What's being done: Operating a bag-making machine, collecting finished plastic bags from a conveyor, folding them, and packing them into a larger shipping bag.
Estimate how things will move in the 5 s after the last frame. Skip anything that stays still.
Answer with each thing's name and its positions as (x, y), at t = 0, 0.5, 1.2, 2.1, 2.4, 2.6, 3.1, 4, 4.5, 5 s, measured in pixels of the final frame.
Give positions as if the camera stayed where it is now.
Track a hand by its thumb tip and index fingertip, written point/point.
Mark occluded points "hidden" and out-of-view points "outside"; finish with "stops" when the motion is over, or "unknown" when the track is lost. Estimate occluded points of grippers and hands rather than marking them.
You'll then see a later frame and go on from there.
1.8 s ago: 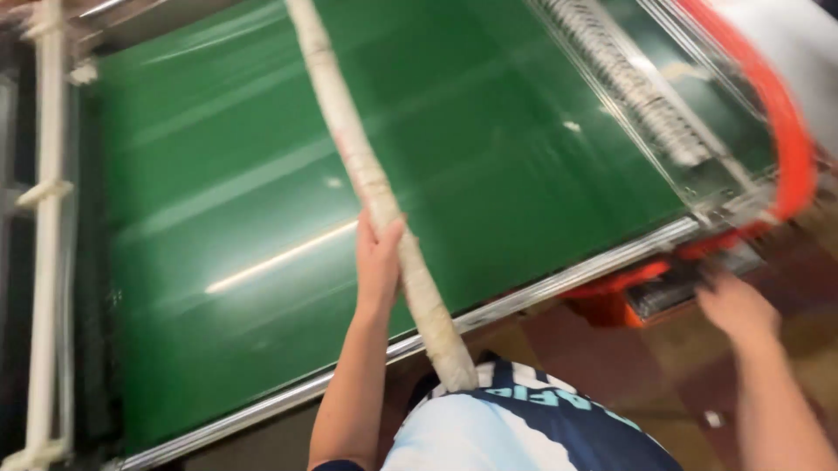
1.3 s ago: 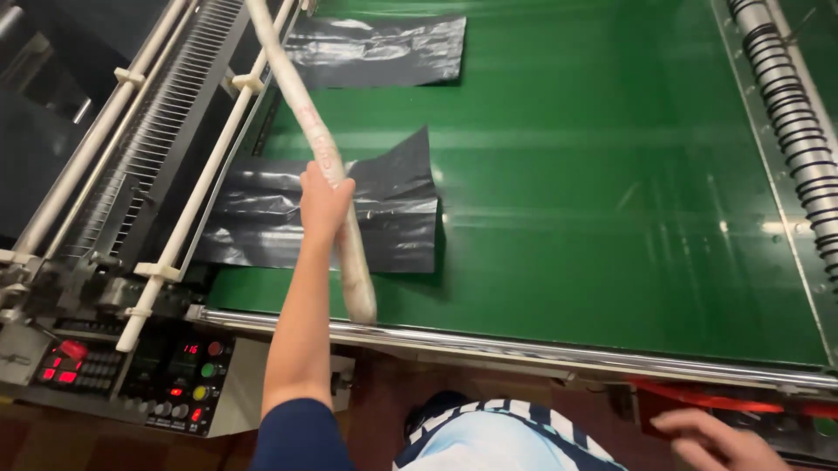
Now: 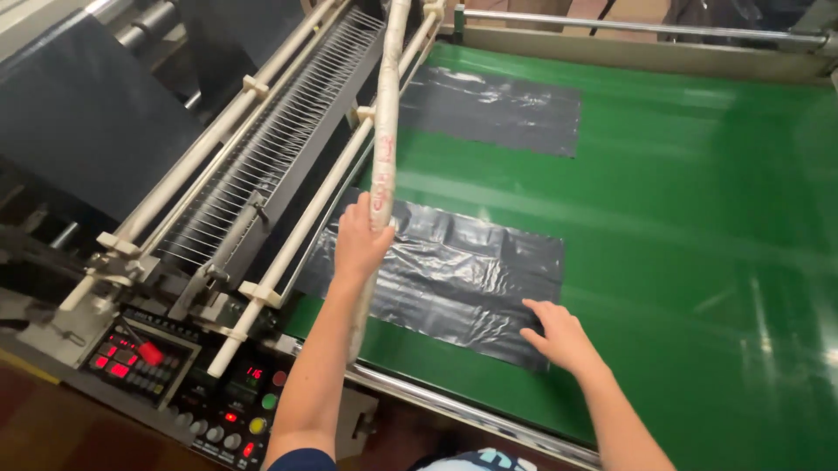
long white wrapped stick: (385, 157) (469, 189) (387, 138) (486, 167) (437, 159) (402, 175) (519, 203) (505, 194) (473, 173) (447, 183)
left hand: (390, 231)/(369, 194) (462, 245)/(454, 220) (398, 220)/(379, 185) (478, 240)/(469, 211) (412, 207)/(418, 194) (404, 203)/(398, 193) (435, 272)/(428, 243) (427, 255)/(418, 229) (405, 218)/(395, 196) (404, 225)/(397, 207)
right hand: (525, 327)/(525, 302) (586, 294)/(596, 279) (536, 291)/(537, 274) (466, 280)/(496, 241) (450, 286)/(466, 239) (440, 283)/(446, 244) (506, 281)/(533, 252) (506, 279)/(520, 249) (486, 283)/(499, 247) (475, 290)/(483, 254)

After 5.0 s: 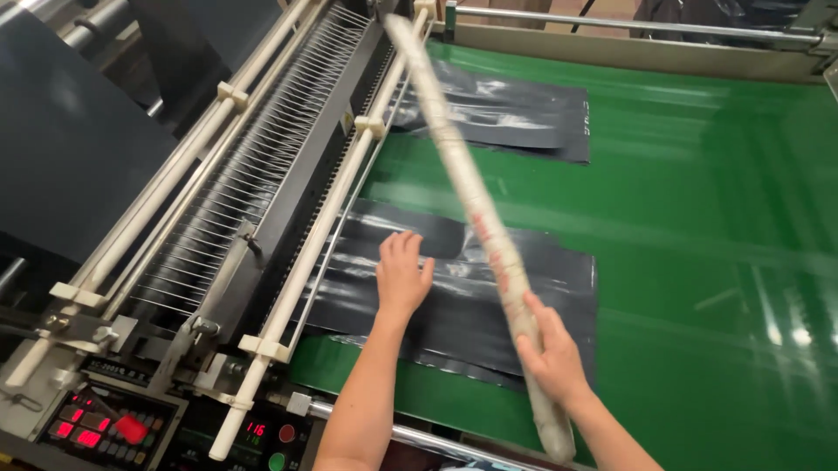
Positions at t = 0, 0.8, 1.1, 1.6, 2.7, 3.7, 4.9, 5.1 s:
long white wrapped stick: (481, 216) (432, 218) (444, 218) (541, 227) (554, 218) (537, 223) (526, 227) (546, 232)
left hand: (429, 261)/(419, 241) (415, 247)/(404, 227) (436, 257)/(427, 232) (476, 301)/(465, 271) (469, 311)/(458, 286) (450, 294)/(441, 271) (449, 283)/(440, 261) (459, 310)/(448, 284)
right hand: (523, 339)/(527, 295) (485, 353)/(488, 305) (498, 345)/(501, 301) (535, 320)/(554, 281) (546, 311)/(562, 279) (537, 325)/(550, 290) (534, 331)/(544, 293) (541, 320)/(553, 287)

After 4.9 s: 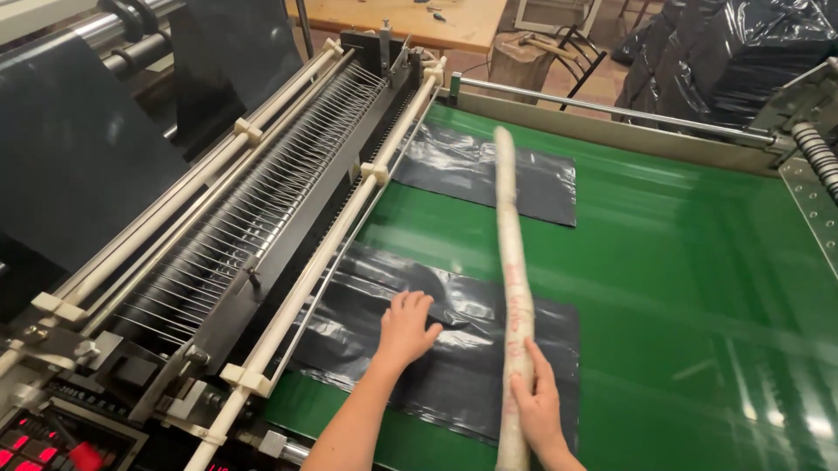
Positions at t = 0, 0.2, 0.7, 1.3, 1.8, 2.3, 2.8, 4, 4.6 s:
long white wrapped stick: (515, 277) (533, 284) (434, 268) (527, 288) (450, 266) (490, 276) (482, 267) (485, 269) (485, 274)
left hand: (437, 326)/(430, 303) (445, 353)/(435, 326) (418, 293)/(402, 265) (443, 348)/(435, 325) (410, 291)/(401, 269) (431, 325)/(420, 301) (426, 306)/(414, 282) (428, 308)/(418, 282) (433, 323)/(423, 301)
right hand: (517, 379)/(528, 342) (524, 369)/(536, 338) (484, 410)/(480, 369) (519, 371)/(529, 340) (483, 404)/(483, 364) (501, 382)/(508, 347) (497, 386)/(500, 349) (498, 385)/(505, 346) (501, 383)/(507, 348)

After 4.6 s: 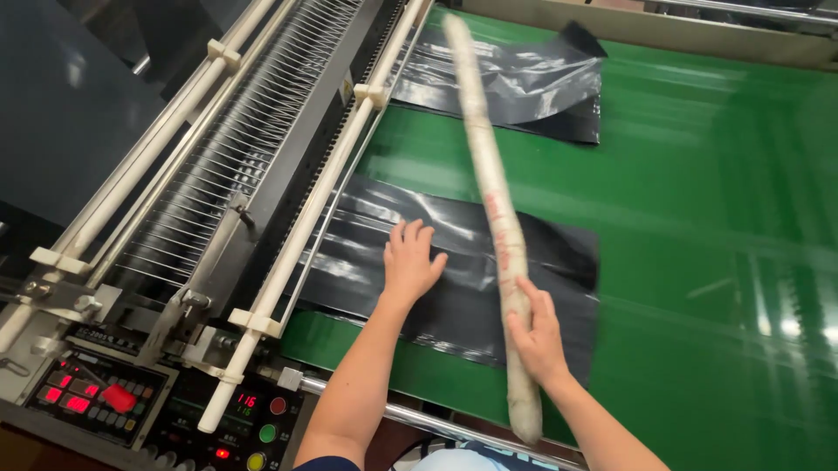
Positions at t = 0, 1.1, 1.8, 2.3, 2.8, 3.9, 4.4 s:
long white wrapped stick: (496, 203) (464, 201) (487, 197) (474, 202) (533, 206) (546, 213) (433, 211)
left hand: (442, 257)/(431, 235) (434, 240)/(422, 215) (436, 238)/(422, 209) (435, 240)/(423, 213) (443, 264)/(432, 232) (448, 276)/(438, 244) (420, 226)/(408, 206)
right hand: (514, 315)/(520, 280) (498, 328)/(500, 289) (504, 323)/(513, 283) (499, 326)/(505, 287) (524, 307)/(536, 270) (531, 306)/(544, 271) (488, 343)/(485, 305)

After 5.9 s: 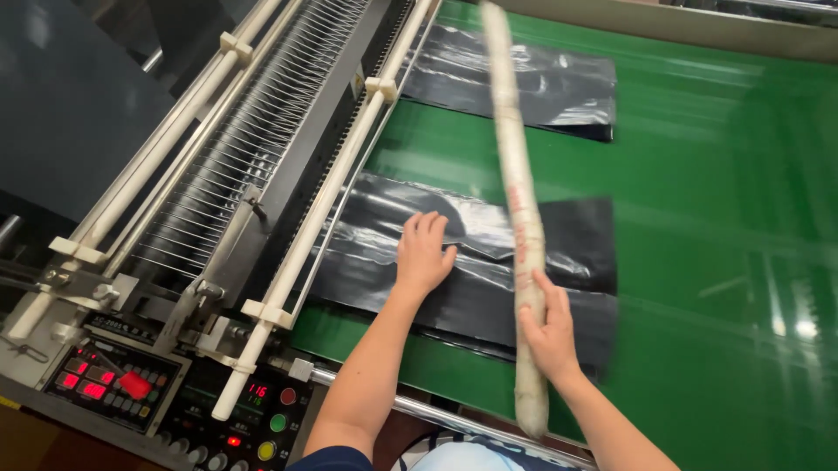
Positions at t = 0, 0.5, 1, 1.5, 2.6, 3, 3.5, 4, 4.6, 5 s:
long white wrapped stick: (520, 194) (537, 192) (453, 198) (565, 204) (565, 209) (499, 193) (493, 197) (538, 200) (455, 201) (559, 205)
left hand: (451, 250)/(443, 221) (459, 254)/(450, 222) (447, 229)/(433, 204) (468, 267)/(457, 238) (463, 264)/(455, 237) (454, 236)/(441, 205) (447, 245)/(433, 216) (457, 258)/(445, 222) (438, 228)/(425, 197) (462, 269)/(455, 239)
right hand: (525, 310)/(536, 272) (533, 305)/(546, 267) (501, 331)/(500, 293) (545, 298)/(559, 265) (547, 299)/(561, 265) (512, 319)/(522, 279) (513, 317)/(520, 277) (536, 303)/(547, 265) (504, 333)/(504, 295) (545, 300)/(559, 266)

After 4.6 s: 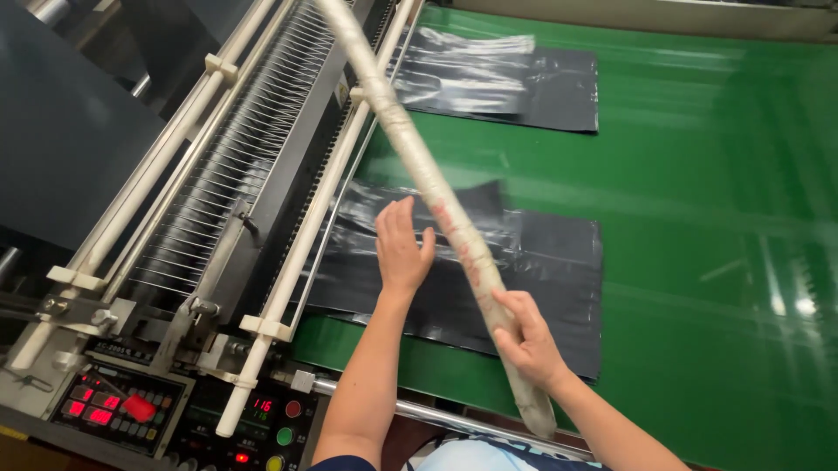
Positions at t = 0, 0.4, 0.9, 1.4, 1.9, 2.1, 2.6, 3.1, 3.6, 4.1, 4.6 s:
long white wrapped stick: (441, 203) (545, 200) (453, 199) (529, 200) (504, 190) (457, 195) (521, 198) (501, 193) (461, 196) (547, 199) (430, 202)
left hand: (428, 231)/(412, 201) (455, 270)/(447, 241) (421, 225)/(408, 201) (449, 259)/(439, 232) (434, 238)/(428, 210) (410, 226)/(402, 198) (452, 260)/(444, 230) (443, 238)/(432, 210) (433, 238)/(423, 208) (457, 264)/(450, 237) (421, 224)/(410, 203)
right hand: (499, 330)/(496, 292) (539, 294)/(550, 260) (499, 327)/(500, 286) (532, 300)/(542, 264) (520, 309)/(527, 268) (498, 328)/(500, 287) (527, 299)/(536, 264) (522, 306)/(526, 266) (506, 319)/(505, 281) (540, 292)/(549, 258) (493, 335)/(489, 296)

